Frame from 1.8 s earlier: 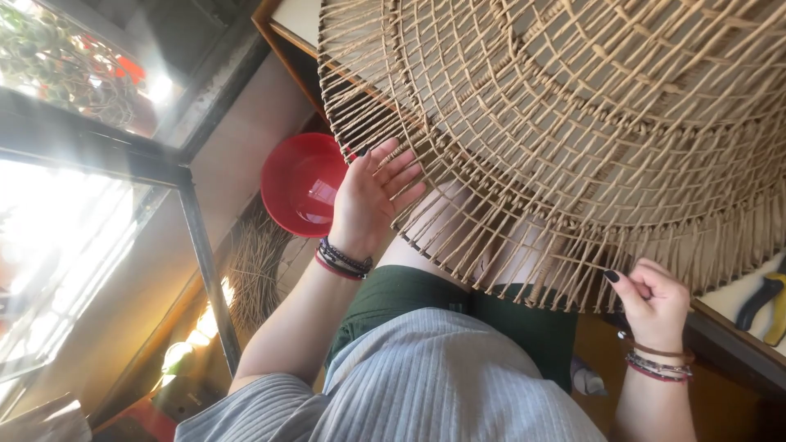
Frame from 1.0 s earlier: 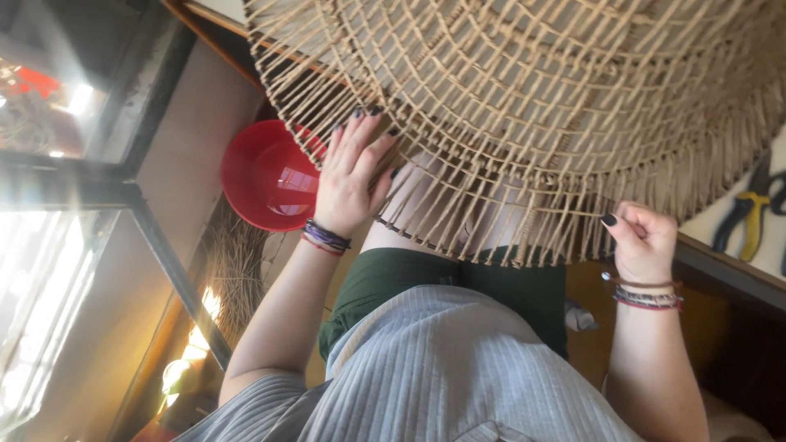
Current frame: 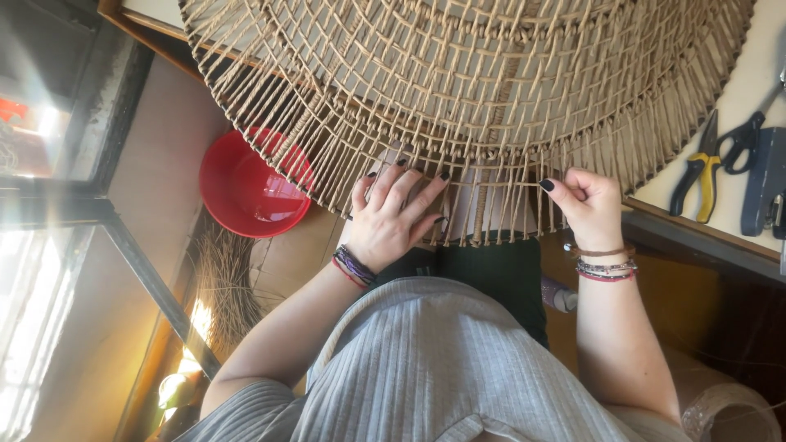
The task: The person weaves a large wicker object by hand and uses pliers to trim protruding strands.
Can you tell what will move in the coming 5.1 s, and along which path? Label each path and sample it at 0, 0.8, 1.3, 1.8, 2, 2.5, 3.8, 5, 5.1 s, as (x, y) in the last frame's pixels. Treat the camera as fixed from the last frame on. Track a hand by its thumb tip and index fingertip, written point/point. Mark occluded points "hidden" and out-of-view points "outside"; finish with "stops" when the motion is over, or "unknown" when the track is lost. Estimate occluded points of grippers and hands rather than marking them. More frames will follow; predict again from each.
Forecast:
large woven wicker shade: (467, 52) (467, 52) (467, 52) (467, 52) (467, 52) (467, 52) (467, 52) (471, 35) (472, 28)
long thin wicker strand: (491, 185) (505, 184) (504, 184) (481, 189) (483, 187) (478, 191) (513, 184) (463, 203) (450, 212)
left hand: (441, 213)/(444, 179) (350, 183)/(330, 137) (361, 183)/(349, 139) (367, 189)/(372, 159) (358, 184)/(344, 138) (363, 184)/(339, 132) (475, 214)/(486, 184) (228, 149)/(258, 135) (200, 111)/(236, 101)
right hand: (546, 178)/(580, 207) (582, 204)/(595, 190) (583, 205)/(592, 197) (544, 190)/(567, 223) (544, 190)/(569, 222) (545, 193)/(574, 222) (549, 173)/(573, 209) (549, 236)/(546, 249) (521, 251)/(518, 254)

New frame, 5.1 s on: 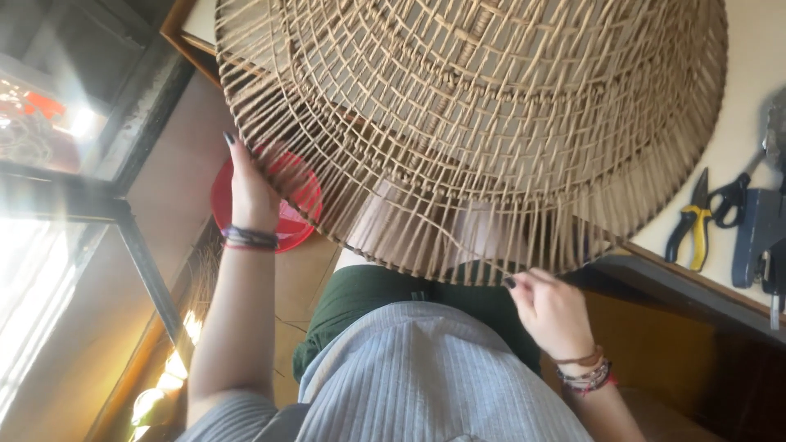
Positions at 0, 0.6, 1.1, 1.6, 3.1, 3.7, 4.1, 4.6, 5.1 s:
long thin wicker strand: (448, 242) (467, 246) (554, 241) (559, 279) (478, 278) (479, 269) (500, 279) (421, 284) (542, 246)
left hand: (228, 137)/(259, 130) (318, 160)/(268, 102) (478, 264)/(482, 259) (320, 242)/(316, 237) (432, 284)/(444, 276) (374, 274)/(376, 266) (388, 286)/(392, 288) (568, 319)/(585, 297) (523, 257)/(528, 264)
right hand: (514, 283)/(512, 287) (552, 269)/(547, 276) (660, 295)/(656, 293) (622, 309)/(614, 297) (519, 299)/(510, 287) (576, 293)/(575, 282) (608, 289)/(608, 285) (574, 304)/(576, 307) (658, 240)/(701, 239)

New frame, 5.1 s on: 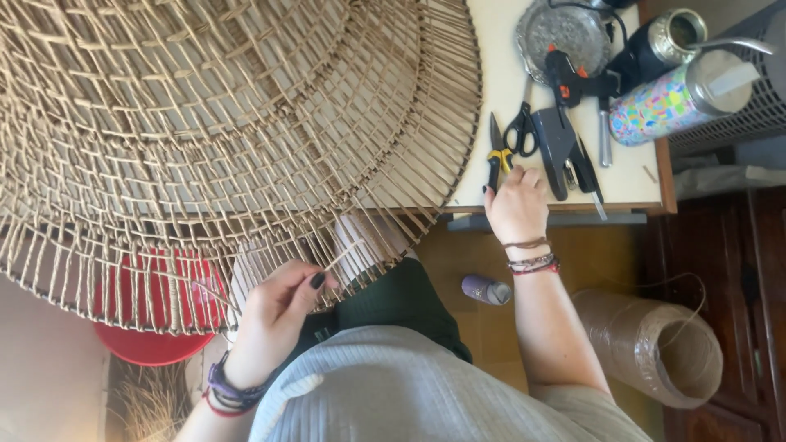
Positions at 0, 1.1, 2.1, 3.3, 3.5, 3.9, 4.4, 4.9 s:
yellow and black pliers: (499, 157) (253, 334) (351, 320) (337, 319) (319, 317) (334, 293) (357, 306) (382, 277)
long thin wicker strand: (338, 260) (44, 362) (242, 296) (160, 314) (149, 318) (163, 310) (162, 307) (174, 305)
left hand: (318, 282)/(334, 284) (151, 320)/(147, 323) (160, 316)/(165, 299) (246, 301)/(247, 304) (245, 298)/(238, 306) (268, 290)/(250, 295) (274, 289)/(277, 297) (275, 284)/(263, 288)
right hand: (486, 187)/(518, 172) (287, 369)/(255, 360) (376, 339)/(371, 316) (356, 337)/(339, 329) (342, 342)/(319, 321) (346, 315)/(340, 295) (382, 327)/(355, 311) (400, 305)/(391, 279)

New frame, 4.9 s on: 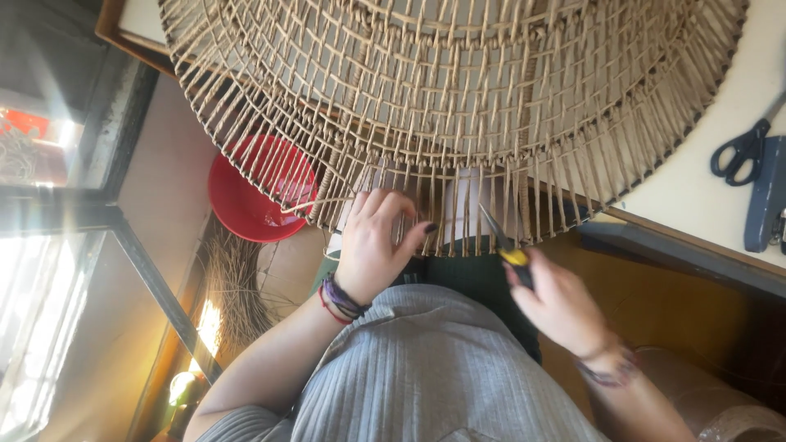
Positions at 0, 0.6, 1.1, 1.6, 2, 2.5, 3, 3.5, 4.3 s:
yellow and black pliers: (511, 254) (489, 267) (560, 269) (520, 260) (514, 250) (585, 259) (549, 253) (547, 240) (625, 208)
long thin wicker strand: (322, 203) (329, 199) (481, 218) (331, 200) (330, 199) (510, 213) (339, 201) (334, 200) (544, 199)
left hand: (426, 222)/(411, 221) (449, 219)/(438, 229) (452, 237)/(432, 217) (474, 225)/(463, 233) (477, 218)/(466, 227) (471, 245)/(455, 213) (510, 217)/(495, 227) (515, 221)/(501, 199) (435, 242)/(455, 223)
right hand: (517, 289)/(516, 259) (509, 303)/(480, 274) (559, 303)/(555, 277) (546, 296)/(505, 278) (529, 281)/(503, 272) (585, 284)/(586, 259) (568, 284)/(536, 262) (555, 265)/(551, 239) (633, 231)/(642, 197)

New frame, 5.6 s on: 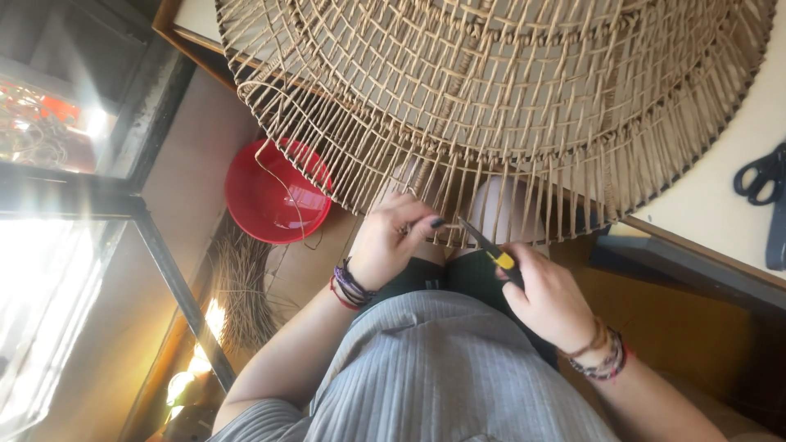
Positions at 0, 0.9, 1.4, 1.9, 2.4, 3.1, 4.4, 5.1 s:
yellow and black pliers: (502, 259) (522, 265) (506, 255) (485, 236) (547, 263) (511, 240) (743, 174) (723, 196)
long thin wicker strand: (424, 227) (462, 218) (456, 208) (448, 205) (491, 221) (472, 205) (534, 213) (510, 203)
left hand: (439, 220)/(439, 225) (438, 212)/(447, 202) (448, 211)/(440, 219) (450, 202)/(435, 206) (455, 216)/(481, 198) (473, 207)/(464, 205) (443, 227)/(461, 182) (443, 229)/(452, 182)
right hand: (510, 281)/(501, 252) (525, 291)/(524, 265) (514, 281)/(499, 256) (496, 264)/(478, 267) (549, 284)/(550, 273) (521, 266)/(503, 267) (704, 205)/(707, 197) (649, 241)/(645, 242)

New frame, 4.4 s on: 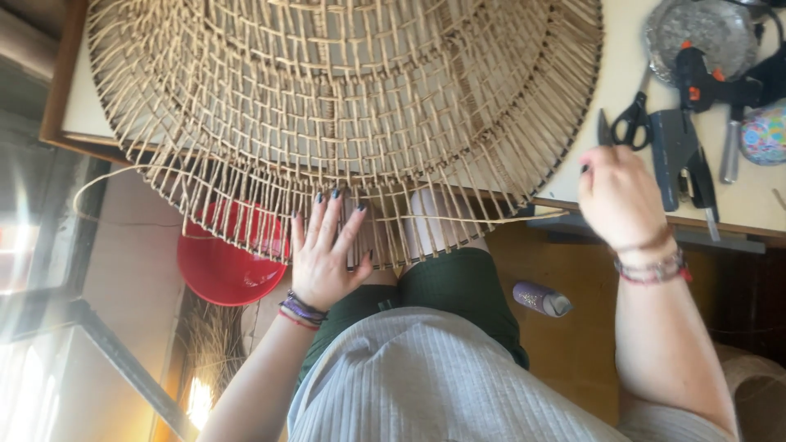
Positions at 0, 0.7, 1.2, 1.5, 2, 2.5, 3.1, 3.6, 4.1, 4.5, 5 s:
yellow and black pliers: (605, 138) (597, 161) stops
long thin wicker strand: (442, 219) (424, 214) (420, 214) (409, 210) (391, 218) (414, 219) (399, 217) (394, 220) (393, 218) (382, 219) (378, 220)
left hand: (367, 253)/(366, 209) (367, 255)/(359, 211) (360, 255)/(361, 213) (364, 251)/(359, 212) (365, 250)/(359, 211) (368, 253)/(352, 211) (366, 252)/(349, 209) stops
right hand: (584, 172)/(585, 164) (545, 217)/(545, 218) (538, 228)/(545, 221) (454, 206)/(485, 172) (424, 220)/(428, 206) (515, 220)/(513, 220) (463, 222)/(455, 207) (440, 227)/(441, 220) (445, 223)/(444, 214) (421, 219)/(415, 215) (407, 218)/(409, 220)

